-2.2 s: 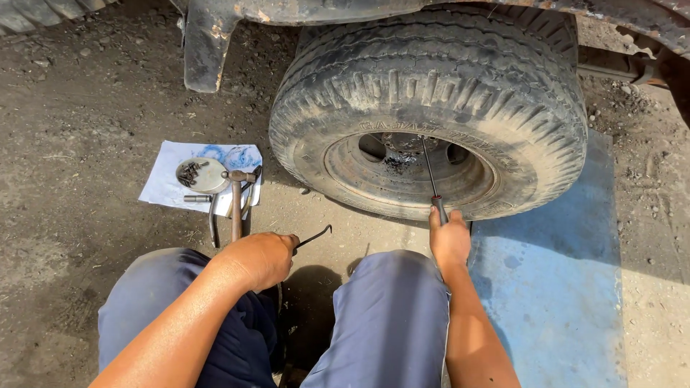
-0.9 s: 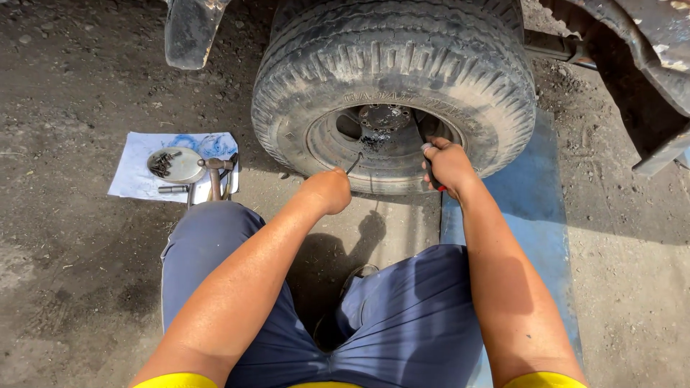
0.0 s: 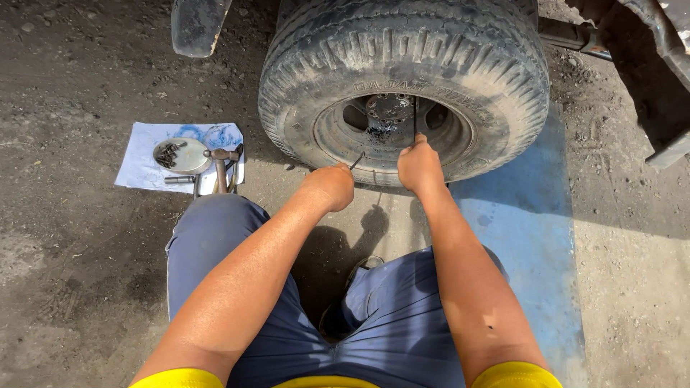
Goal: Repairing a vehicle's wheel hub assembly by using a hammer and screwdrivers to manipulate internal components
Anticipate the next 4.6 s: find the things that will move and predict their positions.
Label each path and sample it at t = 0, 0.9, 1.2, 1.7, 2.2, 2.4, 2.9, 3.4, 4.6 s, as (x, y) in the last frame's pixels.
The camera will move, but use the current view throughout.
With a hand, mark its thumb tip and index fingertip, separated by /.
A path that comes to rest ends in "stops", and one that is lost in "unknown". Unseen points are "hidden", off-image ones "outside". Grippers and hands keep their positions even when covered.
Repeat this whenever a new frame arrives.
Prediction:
angled pick with red and black handle: (415, 131) (405, 137) (410, 157) (333, 195) (8, 200) (98, 227) (142, 177) (154, 180) (154, 180)
curved hook pick with red and black handle: (350, 168) (344, 167) (336, 172) (320, 190) outside (91, 217) (136, 176) (144, 180) (144, 180)
left hand: (340, 186)/(338, 187) (334, 185)/(332, 187) (329, 184)/(326, 185) (311, 206)/(304, 193) (15, 190)/(39, 197) (99, 218)/(99, 226) (147, 191)/(143, 184) (173, 195)/(176, 195) (302, 209)/(291, 196)
right hand: (411, 150)/(419, 143) (394, 161)/(407, 148) (400, 166)/(414, 154) (323, 216)/(332, 209) (166, 236)/(142, 196) (329, 224)/(326, 208) (392, 258)/(397, 251) (415, 170)/(434, 167) (381, 117)/(432, 116)

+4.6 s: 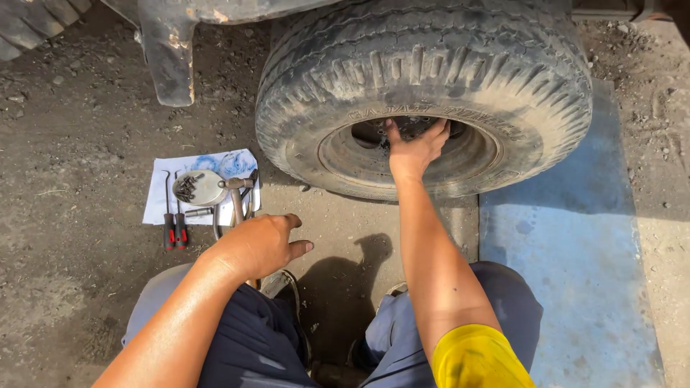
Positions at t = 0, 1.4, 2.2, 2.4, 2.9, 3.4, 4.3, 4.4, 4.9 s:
angled pick with red and black handle: (178, 210) (172, 207) (362, 319) (403, 350) (427, 148) (425, 140) (425, 149) (430, 152) (422, 152)
left hand: (305, 245)/(294, 228) (187, 235)/(182, 237) (271, 277)/(295, 245) (360, 246)/(352, 265) (334, 208)/(328, 215) (308, 205)/(304, 212) (310, 202)/(308, 204) (308, 203)/(305, 207) (306, 204)/(304, 209)
right hand: (390, 125)/(446, 116) (333, 262)/(324, 259) (370, 363)/(372, 310) outside/(403, 325) (426, 186)/(431, 156) (422, 169)/(427, 143) (422, 176)/(430, 148) (424, 188)/(431, 157) (419, 190)/(426, 159)

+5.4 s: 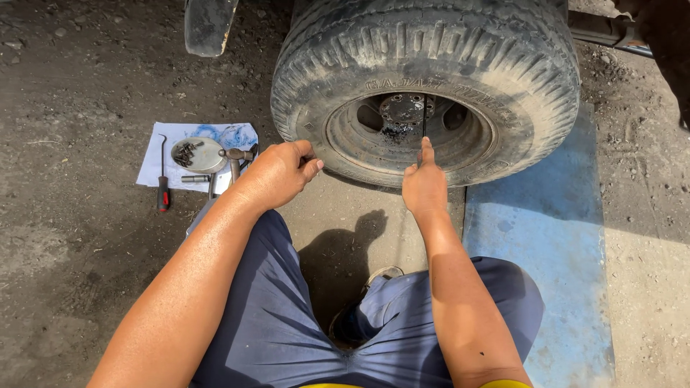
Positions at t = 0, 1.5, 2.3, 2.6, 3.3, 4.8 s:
angled pick with red and black handle: (424, 134) (422, 133) (422, 135) (423, 138) (417, 173) (167, 169)
left hand: (315, 162)/(312, 169) (324, 167)/(322, 169) (324, 164)/(323, 166) (322, 166)/(320, 166) (326, 176)/(324, 176) (175, 241)/(169, 239)
right hand: (418, 165)/(428, 140) (416, 165)/(426, 140) (415, 168)/(426, 140) (415, 170)/(425, 143) (410, 197)/(413, 173) (410, 108)/(433, 122)

